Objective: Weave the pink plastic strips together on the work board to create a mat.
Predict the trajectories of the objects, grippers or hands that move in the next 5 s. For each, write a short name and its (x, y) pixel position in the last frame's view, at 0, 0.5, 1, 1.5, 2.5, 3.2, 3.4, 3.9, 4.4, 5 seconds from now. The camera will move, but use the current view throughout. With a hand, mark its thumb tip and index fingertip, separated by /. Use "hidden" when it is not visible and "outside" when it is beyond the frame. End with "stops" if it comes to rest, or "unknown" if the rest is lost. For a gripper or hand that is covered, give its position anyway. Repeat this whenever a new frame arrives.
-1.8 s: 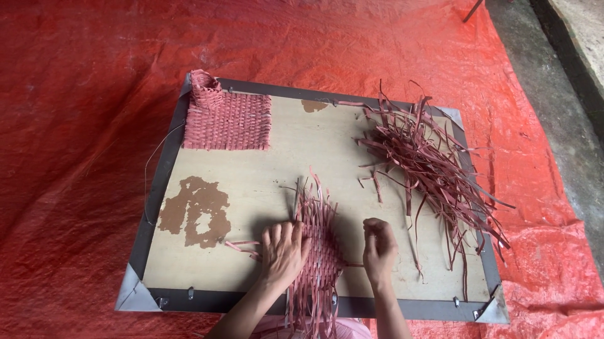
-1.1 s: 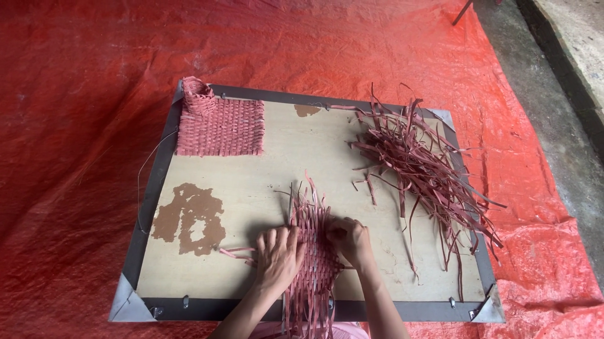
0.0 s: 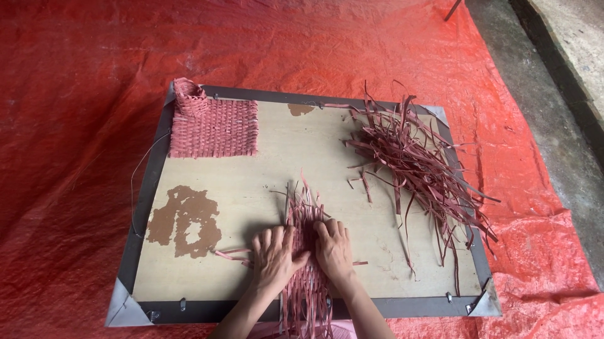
left hand: (308, 252)/(289, 228) (297, 240)/(288, 230) (296, 248)/(286, 231) (296, 247)/(287, 234) (297, 244)/(288, 224) stops
right hand: (322, 236)/(317, 227) (313, 239)/(310, 228) (307, 243)/(310, 232) (306, 244)/(311, 235) (323, 236)/(313, 232) (328, 228)/(323, 225) (331, 229)/(327, 231) (331, 244)/(330, 233) (332, 239)/(326, 227) (342, 243)/(320, 225)

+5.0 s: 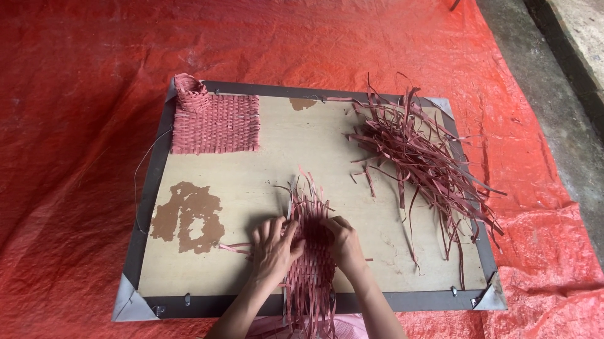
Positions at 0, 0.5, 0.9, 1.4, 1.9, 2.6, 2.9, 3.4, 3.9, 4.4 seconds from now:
left hand: (303, 241)/(292, 222) (302, 239)/(292, 221) (298, 234)/(292, 221) (279, 231)/(286, 216) (278, 228)/(285, 212) (290, 243)/(287, 224) (299, 283)/(287, 236) (262, 249)/(272, 231) (311, 272)/(302, 233) (309, 272)/(304, 234)
right hand: (344, 239)/(321, 222) (336, 230)/(319, 224) (309, 232)/(305, 217) (298, 238)/(294, 218) (293, 242)/(291, 222) (294, 242)/(293, 222) (293, 243)/(292, 223) (294, 241)/(292, 223) (348, 213)/(338, 205) (342, 265)/(340, 251)

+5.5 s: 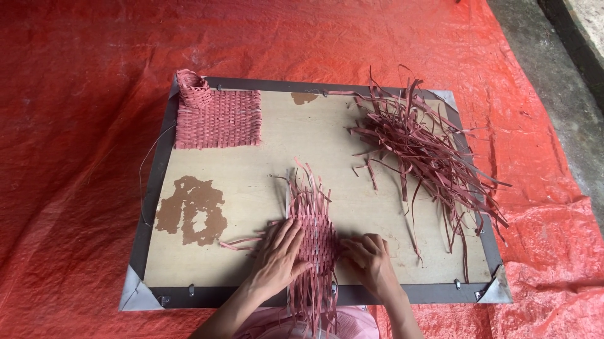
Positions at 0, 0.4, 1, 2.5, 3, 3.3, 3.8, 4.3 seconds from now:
partly woven pink mat with loose strip ends: (311, 244) (307, 240) (294, 223) (287, 217) (295, 229) stops
left hand: (313, 263)/(303, 226) (279, 241)/(288, 219) (267, 256)/(271, 246) (258, 213)/(259, 217) (265, 226)/(267, 219) (283, 216)/(277, 201) stops
right hand: (344, 258)/(343, 242) (338, 250)/(337, 238) (346, 189)/(348, 177) (322, 222)/(323, 218) (321, 215)/(315, 205) (298, 226)/(295, 202) (295, 224)/(286, 197) (298, 225)/(287, 195)

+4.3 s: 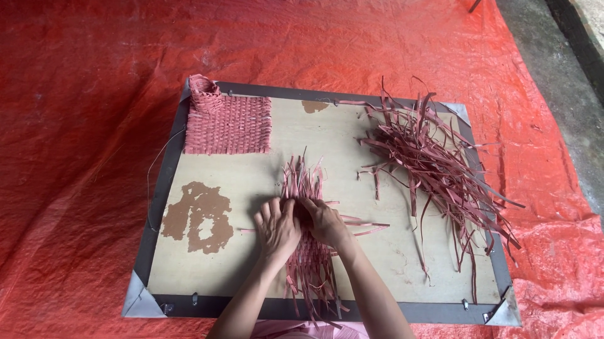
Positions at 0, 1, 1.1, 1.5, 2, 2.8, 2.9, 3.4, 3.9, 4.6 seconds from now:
left hand: (291, 220)/(291, 206) (291, 213)/(293, 207) (292, 212)/(294, 206) (292, 214)/(293, 207) (292, 212)/(295, 205) (291, 216)/(302, 205) (292, 216)/(302, 205) (292, 219)/(303, 210) (272, 209)/(277, 202) (282, 204)/(283, 209)
right hand: (307, 226)/(298, 197) (310, 222)/(313, 203) (315, 222)/(323, 205) (316, 224)/(317, 205) (322, 215)/(320, 203) (311, 221)/(310, 200) (312, 223)/(311, 202) (313, 232)/(311, 202) stops

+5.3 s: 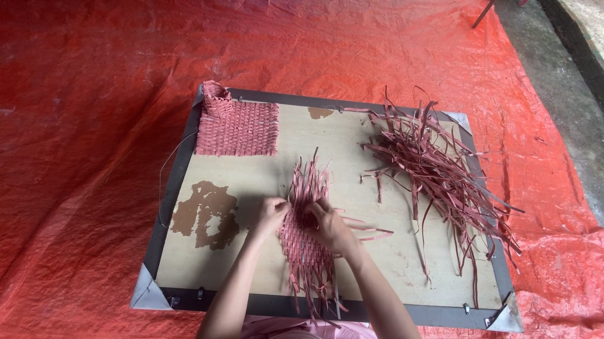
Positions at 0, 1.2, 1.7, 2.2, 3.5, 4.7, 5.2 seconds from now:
left hand: (291, 205)/(292, 207) (299, 207)/(296, 202) (293, 206)/(292, 205) (288, 207)/(284, 198) (292, 203)/(289, 201) (293, 213)/(294, 207) (298, 213)/(296, 211)
right hand: (305, 233)/(303, 212) (299, 221)/(296, 197) (299, 218)/(299, 201) (291, 218)/(296, 209) (301, 212)/(297, 210) (303, 209)/(301, 193) (304, 209)/(303, 190)

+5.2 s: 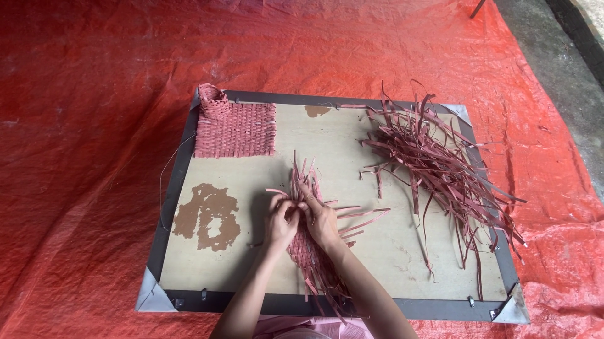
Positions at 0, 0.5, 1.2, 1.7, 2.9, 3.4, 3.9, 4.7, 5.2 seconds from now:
left hand: (297, 210)/(294, 207) (296, 210)/(293, 209) (287, 213)/(294, 207) (296, 204)/(294, 205) (297, 198)/(292, 198) (298, 196)/(292, 197) (297, 196)/(293, 196) (296, 197)/(286, 186) (293, 198)/(284, 189)
right hand: (302, 204)/(300, 186) (294, 207)/(298, 213) (301, 206)/(298, 203) (309, 205)/(306, 198) (307, 206)/(305, 208) (306, 205)/(305, 204) (309, 204)/(304, 202) (305, 197)/(306, 193) (299, 210)/(300, 204)

